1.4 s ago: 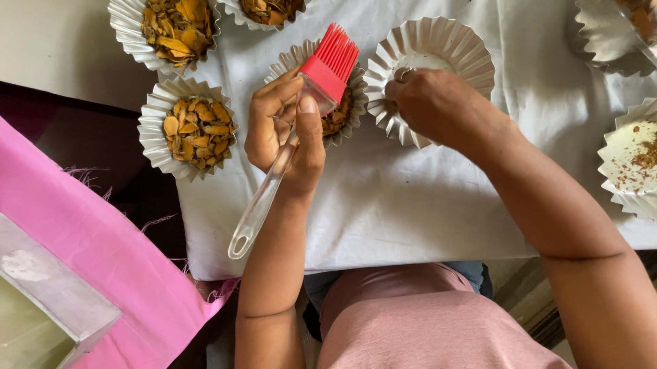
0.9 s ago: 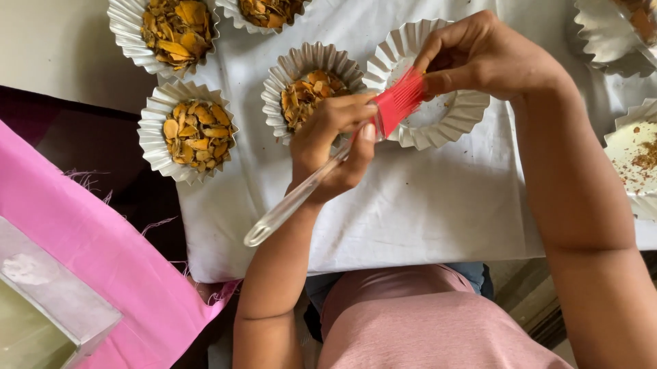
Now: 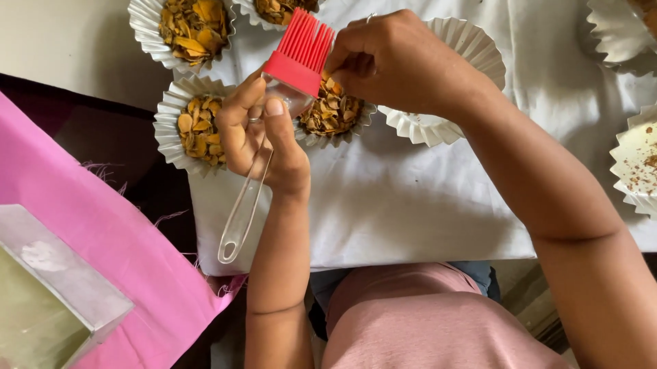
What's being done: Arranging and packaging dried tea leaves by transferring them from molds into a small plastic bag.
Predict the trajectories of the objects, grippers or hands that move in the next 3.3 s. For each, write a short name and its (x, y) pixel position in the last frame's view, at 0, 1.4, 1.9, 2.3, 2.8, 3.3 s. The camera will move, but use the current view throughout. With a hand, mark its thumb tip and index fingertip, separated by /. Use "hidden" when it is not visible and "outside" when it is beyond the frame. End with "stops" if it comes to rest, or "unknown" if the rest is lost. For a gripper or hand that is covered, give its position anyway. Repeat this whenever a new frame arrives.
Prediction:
red silicone brush with clear handle: (272, 133) (293, 139) (290, 138) (292, 141) (283, 143) (309, 207)
empty fluted metal mold: (441, 82) (632, 107) (656, 128) outside outside outside
left hand: (271, 105)/(259, 89) (284, 107)/(282, 88) (285, 105)/(280, 85) (284, 108)/(283, 87) (275, 112)/(273, 88) (276, 160)/(292, 134)
right hand: (348, 75)/(331, 75) (607, 173)/(611, 185) unknown

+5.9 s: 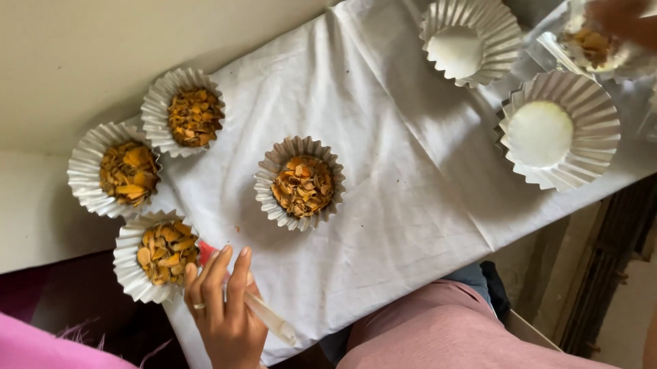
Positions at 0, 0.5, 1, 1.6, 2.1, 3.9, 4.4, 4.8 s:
red silicone brush with clear handle: (244, 292) (232, 294) (230, 294) (239, 300) (260, 279) (157, 223) stops
filled zip bag of dried slices: hidden outside (614, 98) (545, 100) (555, 105) (542, 120) stops
left hand: (243, 270)/(247, 254) (232, 265)/(242, 254) (238, 269)/(242, 253) (242, 280)/(245, 262) (226, 274)/(257, 243) (193, 256)/(195, 232) (255, 233)/(260, 213) (296, 205)/(294, 183)

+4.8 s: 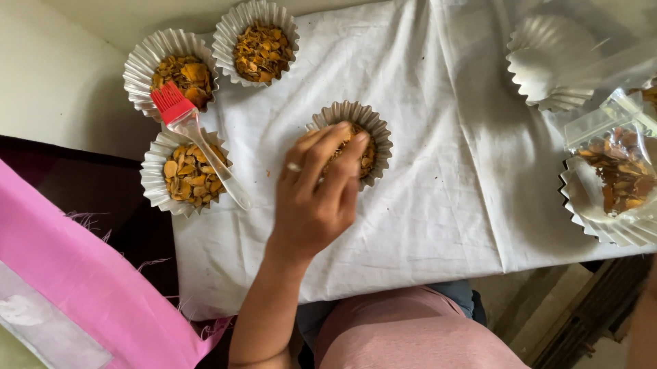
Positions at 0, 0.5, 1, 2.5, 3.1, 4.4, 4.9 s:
fluted metal mold with dried slices: (347, 146) (341, 147) (341, 147) (348, 145) (329, 163) stops
small clear plastic bag: hidden (430, 178) (449, 184) (397, 141) (384, 153) (381, 162) (377, 161)
left hand: (357, 161)/(367, 137) (434, 225)/(402, 140) (432, 252)/(412, 148) (314, 159)/(326, 135) (337, 175)/(331, 142) (357, 188)/(341, 180) (345, 177)/(346, 142)

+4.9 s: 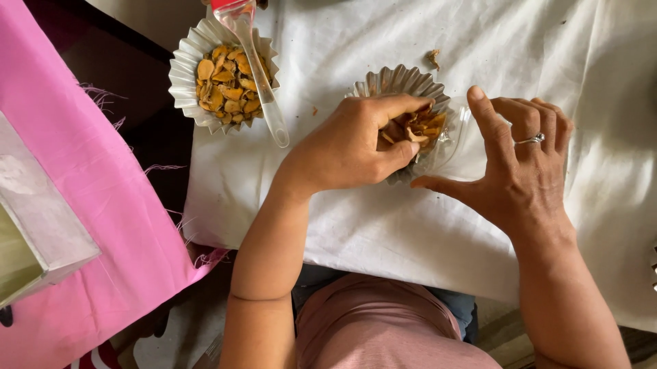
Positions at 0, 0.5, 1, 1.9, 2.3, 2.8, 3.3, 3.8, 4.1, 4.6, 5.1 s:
fluted metal mold with dried slices: (400, 123) (400, 123) (400, 123) (400, 123) (401, 135) (454, 138) (455, 131) stops
small clear plastic bag: (457, 138) (460, 134) (464, 136) (482, 135) (555, 108) (586, 110) (568, 110) (540, 121) (570, 107) (515, 119) (530, 121)
pinch of dried slices: (419, 126) (430, 127) (440, 127) (490, 146) (542, 115) (573, 114) (566, 117) (539, 125) (564, 112) (522, 126) (536, 125)
left hand: (414, 147)/(430, 102) (435, 144)/(438, 123) (436, 142)/(444, 123) (442, 125)/(456, 111) (368, 100)/(384, 84) (402, 100)/(411, 78) (411, 47)/(432, 60) (514, 95)/(552, 95) (423, 152)/(448, 128) (420, 136)/(440, 125) (449, 125)/(443, 120)
right hand: (410, 182)/(475, 92) (411, 177)/(480, 91) (411, 170)/(486, 90) (422, 172)/(516, 84) (479, 145)/(610, 61) (492, 141)/(652, 54) (484, 143)/(618, 63) (463, 151)/(595, 68) (485, 140)/(624, 49) (454, 164)/(548, 69) (461, 169)/(563, 69)

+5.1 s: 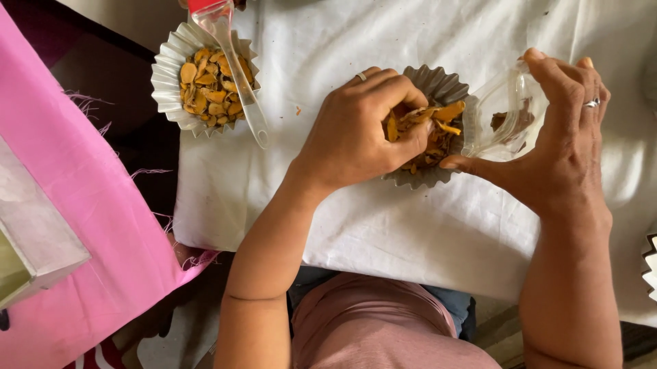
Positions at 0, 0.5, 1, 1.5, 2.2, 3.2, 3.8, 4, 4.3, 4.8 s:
small clear plastic bag: (505, 118) (476, 122) (477, 125) (475, 127) (480, 128) (482, 131) (524, 104) (512, 106) (493, 113) (481, 118)
pinch of dried slices: (426, 120) (426, 123) (444, 118) (455, 123) (492, 125) (484, 124) (521, 98) (509, 99) (489, 105) hidden
left hand: (423, 124)/(417, 119) (408, 131)/(398, 118) (452, 138)/(438, 118) (447, 120)/(439, 112) (468, 194)/(473, 135) (457, 144)/(479, 116) (412, 121)/(414, 105) (406, 155)/(417, 120) (378, 137)/(400, 139) (435, 105)/(433, 81)
right hand: (441, 167)/(535, 64) (419, 140)/(492, 78) (417, 148)/(501, 77) (410, 157)/(506, 78) (442, 142)/(517, 77) (426, 153)/(532, 66) (468, 125)/(565, 57) (463, 129)/(545, 58) (450, 137)/(516, 64) (434, 140)/(505, 69)

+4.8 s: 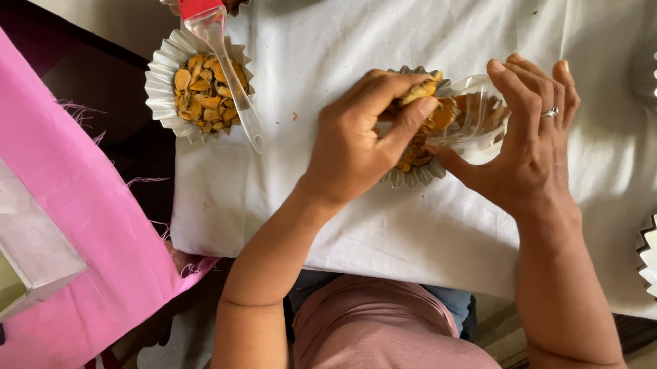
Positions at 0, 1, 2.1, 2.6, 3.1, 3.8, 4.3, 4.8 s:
small clear plastic bag: (474, 118) (467, 118) (460, 128) (456, 128) (462, 126) (484, 122) (493, 93) (486, 89)
pinch of dried slices: (426, 100) (446, 98) (426, 118) (440, 118) (444, 113) (478, 117) (482, 97) (489, 91)
left hand: (429, 106)/(426, 82) (431, 114)/(451, 73) (439, 124)/(449, 80) (409, 115)/(432, 74) (444, 122)/(449, 44) (475, 165)/(468, 100) (441, 118)/(446, 81) (448, 131)/(460, 97)
right hand: (429, 141)/(497, 69) (420, 137)/(494, 72) (419, 157)/(477, 87) (417, 156)/(486, 83) (421, 143)/(490, 84) (423, 138)/(528, 74) (629, 78)/(603, 26) (583, 74)/(578, 40)

